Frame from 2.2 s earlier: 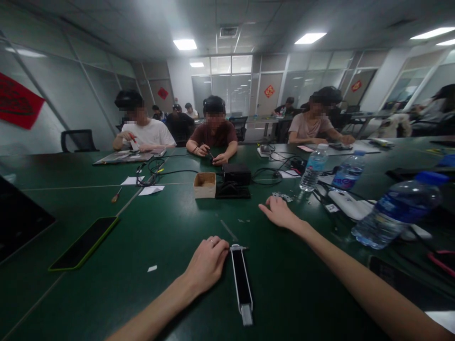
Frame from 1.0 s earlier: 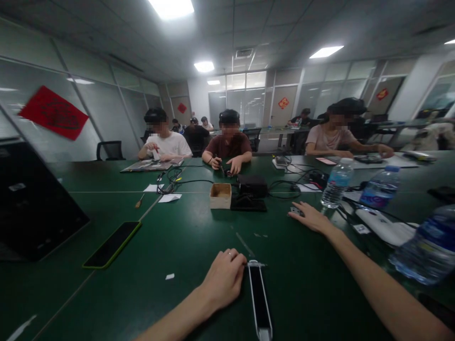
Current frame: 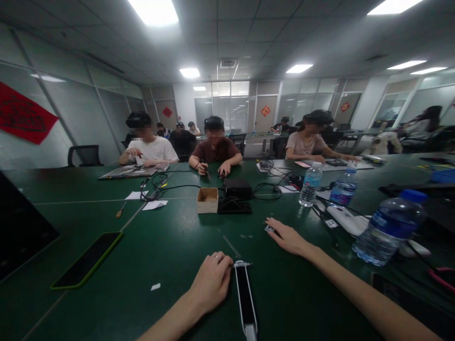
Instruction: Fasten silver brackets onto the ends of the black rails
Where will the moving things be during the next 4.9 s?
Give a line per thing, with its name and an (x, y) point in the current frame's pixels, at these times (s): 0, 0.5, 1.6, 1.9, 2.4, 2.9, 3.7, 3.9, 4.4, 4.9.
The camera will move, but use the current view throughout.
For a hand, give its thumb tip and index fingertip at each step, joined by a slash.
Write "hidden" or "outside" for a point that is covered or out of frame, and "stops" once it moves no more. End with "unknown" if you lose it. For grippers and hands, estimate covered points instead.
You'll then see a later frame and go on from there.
square silver bracket with holes: (269, 228) (262, 240) stops
right hand: (269, 232)/(265, 221) (271, 219)/(266, 211) (281, 235)/(276, 232) (282, 238)/(282, 239) (257, 264)/(257, 264) (248, 268)/(251, 266) (252, 262)/(248, 256) (269, 231)/(266, 231) (271, 236)/(268, 238) (270, 237)/(267, 237)

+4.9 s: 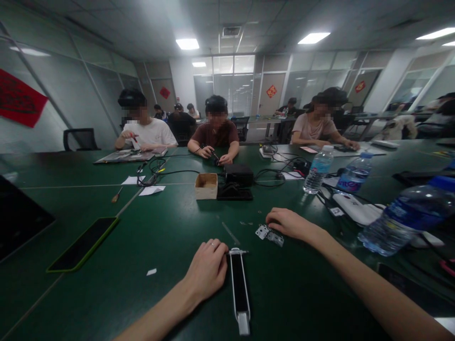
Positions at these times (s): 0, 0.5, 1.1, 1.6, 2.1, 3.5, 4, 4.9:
right hand: (270, 225)/(266, 225) (277, 231)/(278, 231) (249, 251)/(244, 253) (248, 256)/(245, 255) (247, 260)/(245, 252) (244, 259)/(245, 254) (245, 254)/(240, 249) (246, 253)/(244, 256)

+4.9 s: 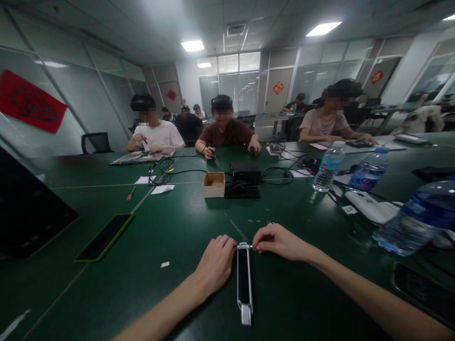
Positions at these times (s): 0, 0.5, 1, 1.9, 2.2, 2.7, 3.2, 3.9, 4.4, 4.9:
black rail with silver frame: (244, 279) (244, 282) (251, 281) (236, 293) (236, 299) (237, 289) (246, 286) (253, 281) stops
left hand: (232, 248)/(237, 250) (230, 251)/(237, 252) (230, 256)/(241, 252) (240, 261)/(242, 261) (247, 264)/(244, 269) (235, 256)/(240, 257) (229, 254)/(237, 252) (235, 252)/(239, 251) stops
right hand: (254, 249)/(252, 251) (252, 247)/(252, 245) (252, 244)/(252, 240) (250, 263)/(251, 264) (265, 270)/(262, 282) (253, 254)/(250, 260) (250, 254)/(247, 254) (283, 221)/(279, 224) (285, 227)/(282, 230) (277, 226)/(280, 229)

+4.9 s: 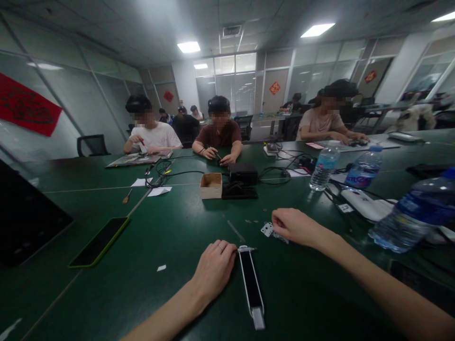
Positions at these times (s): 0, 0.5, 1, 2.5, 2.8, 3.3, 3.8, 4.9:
oblong silver bracket: (282, 238) hidden hidden (283, 235) (279, 231) (292, 221) hidden (295, 225)
right hand: (274, 226)/(277, 229) (256, 251)/(256, 252) (254, 253)/(252, 250) (287, 234)/(287, 232) (287, 239)/(282, 238) (299, 224)/(293, 225) (288, 235)/(283, 234) (260, 250)/(262, 251)

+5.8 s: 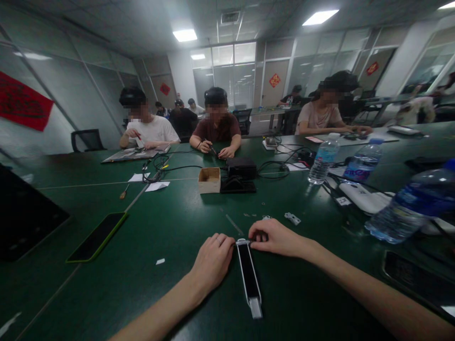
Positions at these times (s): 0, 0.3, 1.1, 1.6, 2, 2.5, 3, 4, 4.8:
right hand: (251, 246)/(249, 241) (250, 247)/(247, 244) (252, 246)/(252, 244) (250, 246)/(249, 244) (259, 238)/(256, 233) (289, 228)/(287, 229) (287, 236)/(290, 235) (255, 246)/(252, 243) (259, 238)/(253, 230)

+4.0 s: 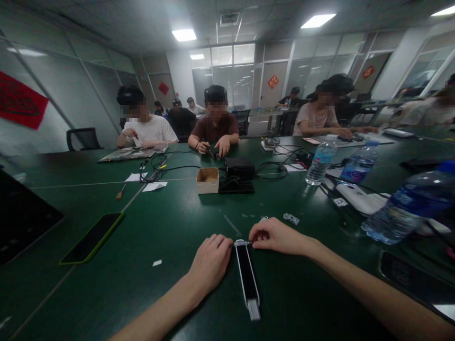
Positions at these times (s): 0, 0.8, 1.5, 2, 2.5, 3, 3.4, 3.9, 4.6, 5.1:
left hand: (229, 248)/(233, 246) (228, 248)/(233, 247) (232, 249)/(237, 247) (231, 250)/(237, 247) (239, 257)/(239, 255) (229, 249)/(228, 252) (231, 249)/(233, 246) (233, 250)/(234, 249) (233, 255)/(234, 251) (230, 255)/(235, 251)
right hand: (253, 247)/(250, 244) (258, 239)/(252, 231) (284, 227)/(282, 229) (278, 229)/(278, 233) (240, 256)/(238, 258) (255, 244)/(256, 246) (257, 247)/(256, 248) (255, 250)/(254, 250) (269, 224)/(265, 224) (268, 223)/(264, 223)

